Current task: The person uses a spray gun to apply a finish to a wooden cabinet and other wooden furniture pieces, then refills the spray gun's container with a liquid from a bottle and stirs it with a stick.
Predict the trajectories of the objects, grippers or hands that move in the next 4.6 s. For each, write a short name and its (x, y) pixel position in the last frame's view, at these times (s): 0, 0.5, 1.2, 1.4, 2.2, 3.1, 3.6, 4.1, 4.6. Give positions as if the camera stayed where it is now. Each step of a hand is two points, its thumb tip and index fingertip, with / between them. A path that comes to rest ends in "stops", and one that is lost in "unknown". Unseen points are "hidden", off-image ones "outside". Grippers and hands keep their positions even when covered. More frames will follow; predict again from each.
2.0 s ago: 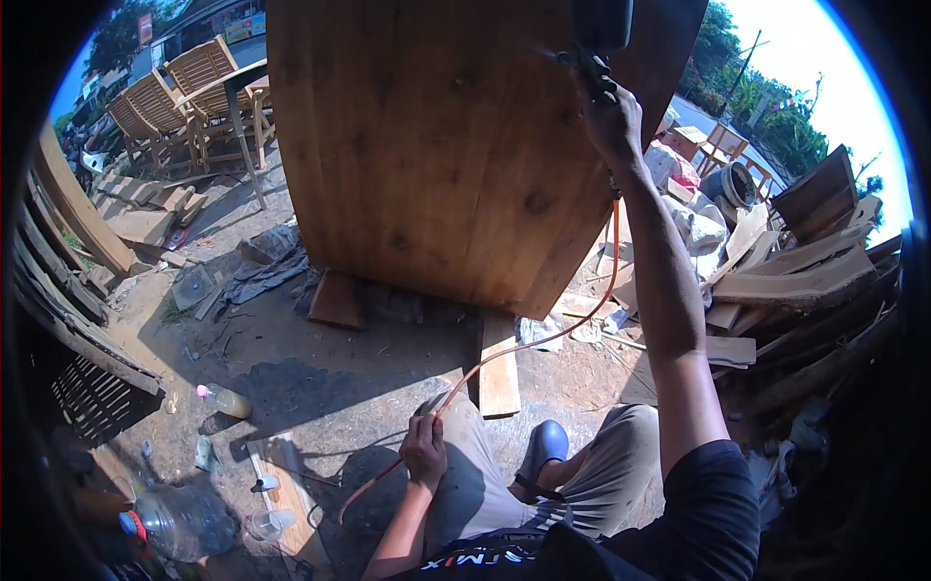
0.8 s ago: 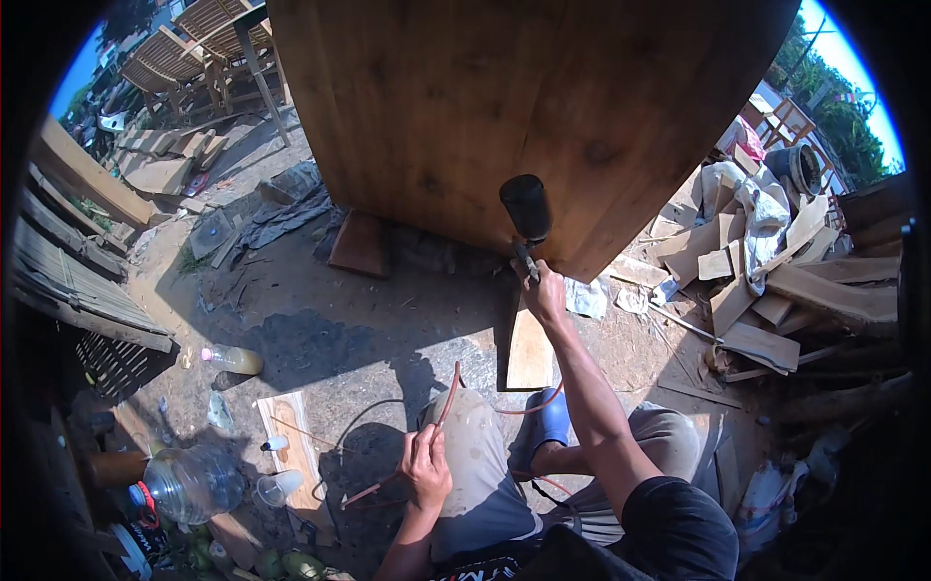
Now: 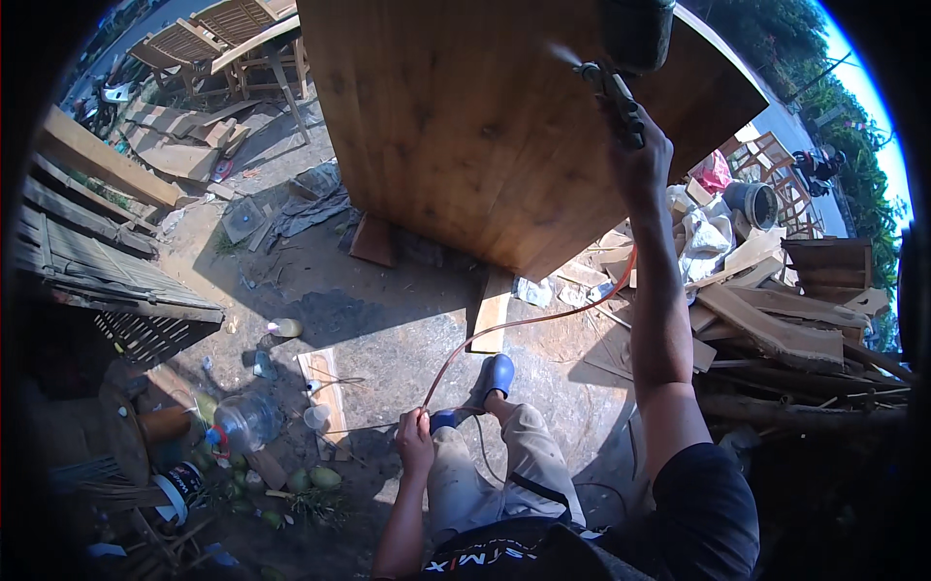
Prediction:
spray gun with dark cup: (620, 76) (627, 31) (499, 221) (478, 247) (461, 253) (568, 33) (534, 65) (465, 213) (443, 259)
orange air hose: (531, 321) (519, 299) (431, 363) (412, 362) (403, 359) (464, 312) (445, 317) (406, 352) (387, 360)
round dark cup lid: hidden hidden (511, 184) (487, 216) (468, 220) outside outside (475, 175) (447, 230)
left hand: (422, 416)/(421, 412) (414, 421)/(412, 420) (392, 447)/(391, 445) (379, 449)/(378, 446) (364, 448)/(362, 445) (379, 418)/(378, 417) (380, 420)/(379, 417) (375, 432)/(374, 434) (357, 443)/(357, 444)
right hand: (597, 103)/(612, 118) (603, 66)/(611, 75) (481, 242)/(487, 249) (462, 262)/(469, 265) (448, 268)/(455, 273) (536, 64)/(551, 69) (504, 96)/(516, 101) (449, 233)/(457, 240) (430, 269)/(440, 275)

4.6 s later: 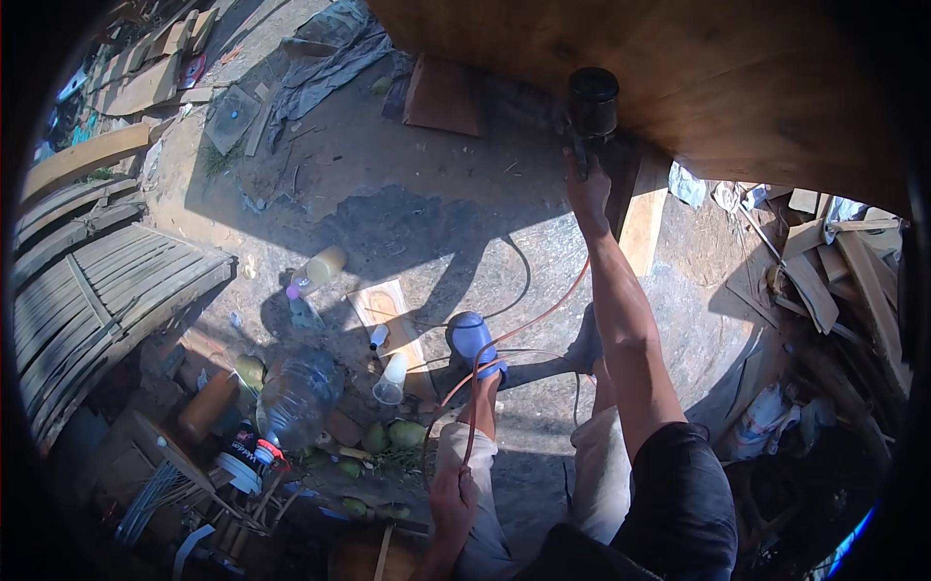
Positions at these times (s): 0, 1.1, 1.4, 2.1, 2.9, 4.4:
spray gun with dark cup: (586, 134) (625, 174) (563, 132) (440, 81) hidden outside
orange air hose: (506, 337) (487, 319) (453, 308) (438, 308) (561, 385) (577, 396)
round dark cup lid: (592, 84) (654, 143) (583, 92) (615, 16) hidden hidden
left hand: (467, 475)/(466, 471) (444, 486)/(443, 484) (444, 484)/(442, 484) (452, 481)/(449, 478) (477, 449)/(474, 440) (481, 439)/(479, 427)
right hand: (566, 151)/(579, 159) (597, 183)/(601, 188) (535, 147)/(548, 144) (425, 108)/(448, 94) outside/(713, 4) (713, 27)/(735, 74)

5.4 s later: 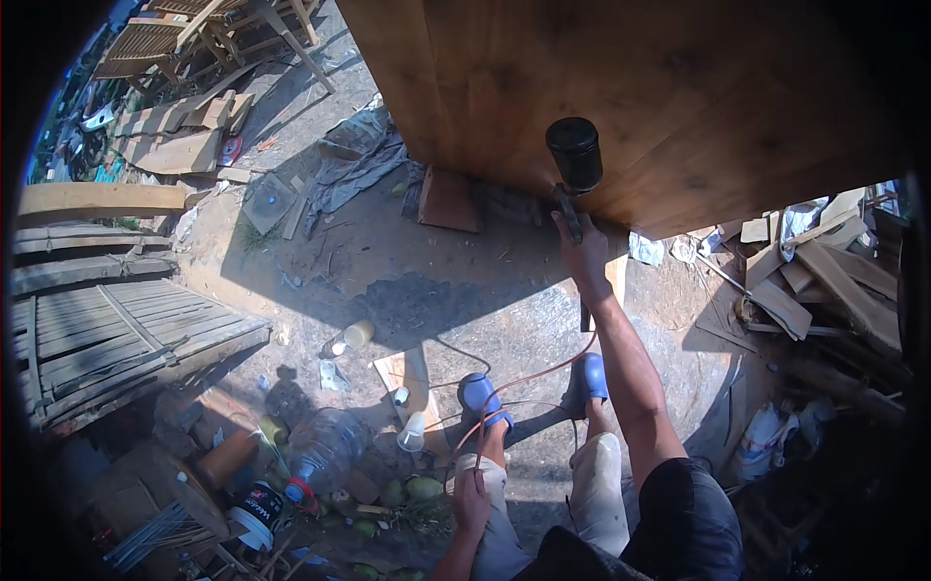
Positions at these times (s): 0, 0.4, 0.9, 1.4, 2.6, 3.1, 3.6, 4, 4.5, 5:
spray gun with dark cup: (573, 186) (757, 18) hidden hidden hidden outside (392, 50) (864, 275) (873, 408) (863, 441)
orange air hose: (524, 379) (598, 378) (711, 360) (659, 419) (479, 221) (456, 308) (462, 333) (605, 402) (704, 431) (773, 415)
round dark cup lid: (572, 134) hidden hidden hidden hidden hidden outside hidden hidden hidden
left hand: (480, 475)/(477, 473) (483, 444)/(486, 444) (490, 448)/(494, 448) (476, 448)/(485, 451) (478, 432)/(483, 433) (476, 436)/(480, 431) (466, 438)/(466, 429) (456, 424)/(452, 416) (501, 412)/(493, 401) (615, 394)/(602, 388)
right hand: (556, 214)/(567, 220) (741, 68)/(759, 107) unknown

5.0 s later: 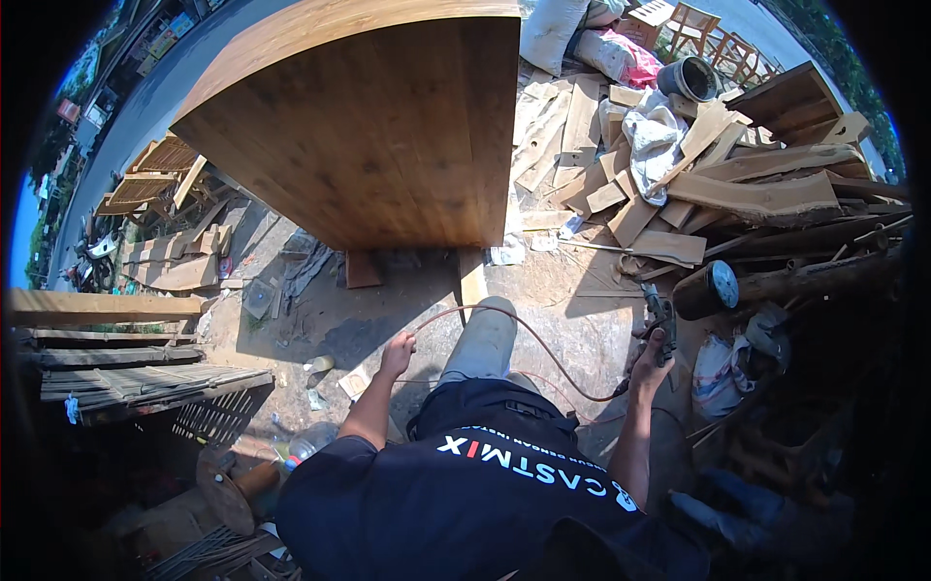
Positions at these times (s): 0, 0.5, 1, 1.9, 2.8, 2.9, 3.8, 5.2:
spray gun with dark cup: (676, 306) (708, 222) (703, 140) (563, 2) outside outside outside (240, 0)
orange air hose: (516, 320) (567, 305) (586, 200) (554, 83) (534, 35) (526, 23) outside (409, 8)
round dark cup lid: (723, 285) (744, 201) (730, 120) outside outside outside hidden hidden
left hand: (413, 339)/(413, 340) (457, 318)/(457, 323) (488, 265)/(488, 277) (529, 149)/(531, 163) (557, 98)/(560, 104) (560, 91)/(560, 91) (577, 72)/(578, 77) (512, 56)/(513, 61)
right hand: (659, 330)/(647, 324) (691, 235)/(677, 241) (695, 152)/(684, 158) (571, 9)/(565, 20) outside outside outside (247, 4)/(245, 15)

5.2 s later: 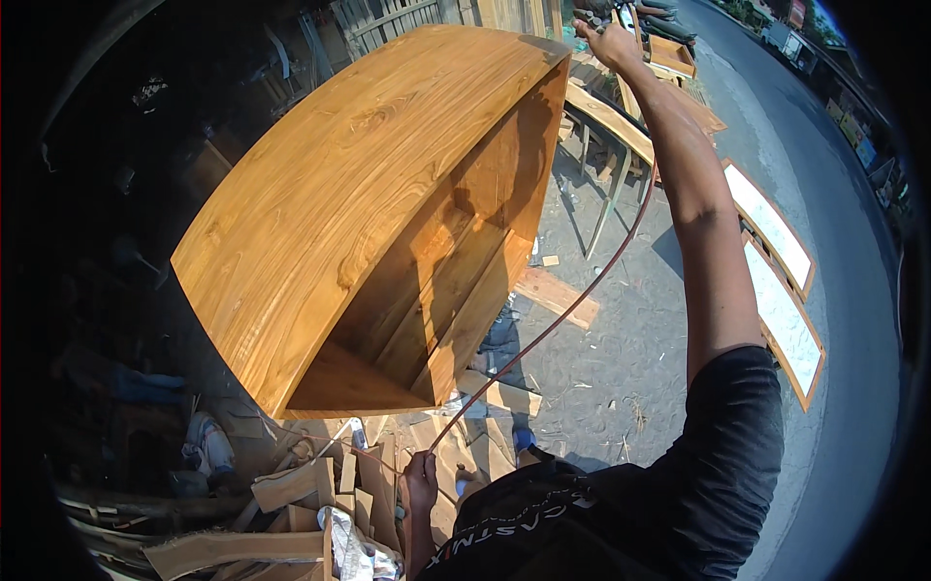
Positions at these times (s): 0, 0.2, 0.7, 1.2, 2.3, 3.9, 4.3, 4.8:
spray gun with dark cup: (602, 15) (595, 12) (553, 49) (225, 433) (550, 22) (490, 321) (406, 493) (308, 500)
orange air hose: (559, 321) (559, 326) (570, 413) (502, 512) (554, 330) (443, 499) (408, 509) (390, 439)
round dark cup lid: hidden hidden hidden hidden hidden (483, 123) (419, 423) (258, 471)
left hand: (430, 457)/(430, 456) (428, 459)/(428, 459) (407, 481)/(408, 480) (385, 507)/(387, 507) (424, 445)/(424, 444) (353, 495)/(354, 493) (340, 498)/(338, 498) (366, 490)/(368, 493)
right hand: (567, 22)/(602, 42) (569, 27)/(602, 47) (526, 65)/(577, 106) (224, 494)/(328, 436) (522, 33)/(562, 58) (497, 395)/(498, 357) (418, 564)/(423, 511) (340, 537)/(344, 522)

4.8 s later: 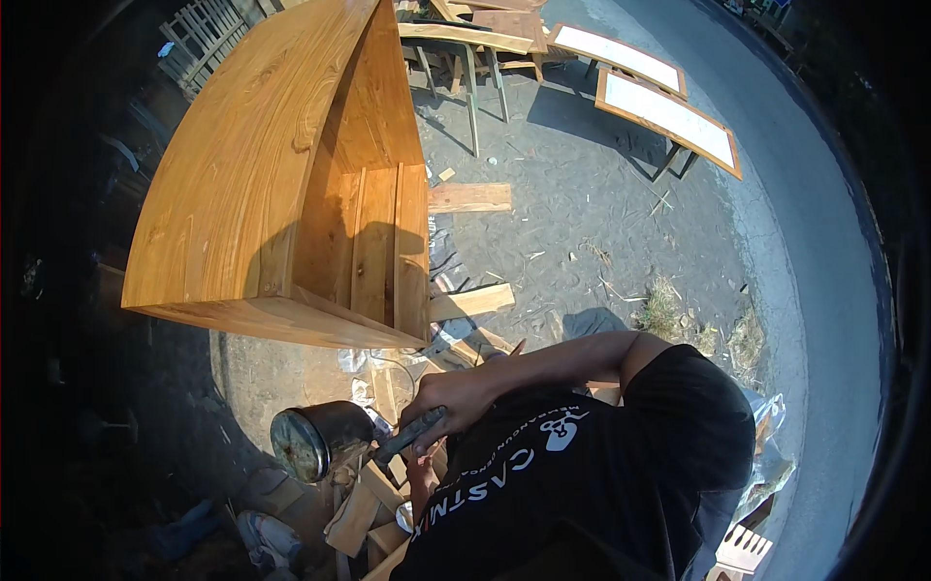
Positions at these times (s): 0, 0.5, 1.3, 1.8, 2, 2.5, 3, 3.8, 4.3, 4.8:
spray gun with dark cup: (364, 440) (345, 440) (201, 406) (161, 450) (156, 455) (136, 405) (114, 341) (126, 268) (136, 209) (143, 187)
orange air hose: (400, 366) (445, 330) (261, 393) (156, 492) (152, 492) (129, 449) (115, 357) (125, 293) (137, 252) hidden
round dark cup lid: (297, 444) (292, 439) (178, 381) (143, 437) (143, 441) (119, 397) (87, 310) (109, 254) (120, 200) (131, 175)
left hand: (414, 452)/(417, 454) (378, 458)/(382, 456) (181, 428)/(165, 402) (150, 443)/(139, 441) (155, 446)/(137, 445) (138, 402)/(126, 394) (118, 345)/(108, 322) (128, 275)/(128, 248) (136, 223)/(143, 204) (139, 194)/(149, 175)
right hand: (421, 454)/(414, 441) (392, 452)/(384, 444) (219, 438)/(218, 422) (187, 471)/(179, 447) (171, 453)/(148, 425) (125, 411)/(115, 388) (87, 322)/(88, 297) (109, 266)/(108, 248) (115, 214)/(120, 195) (130, 181)/(138, 163)

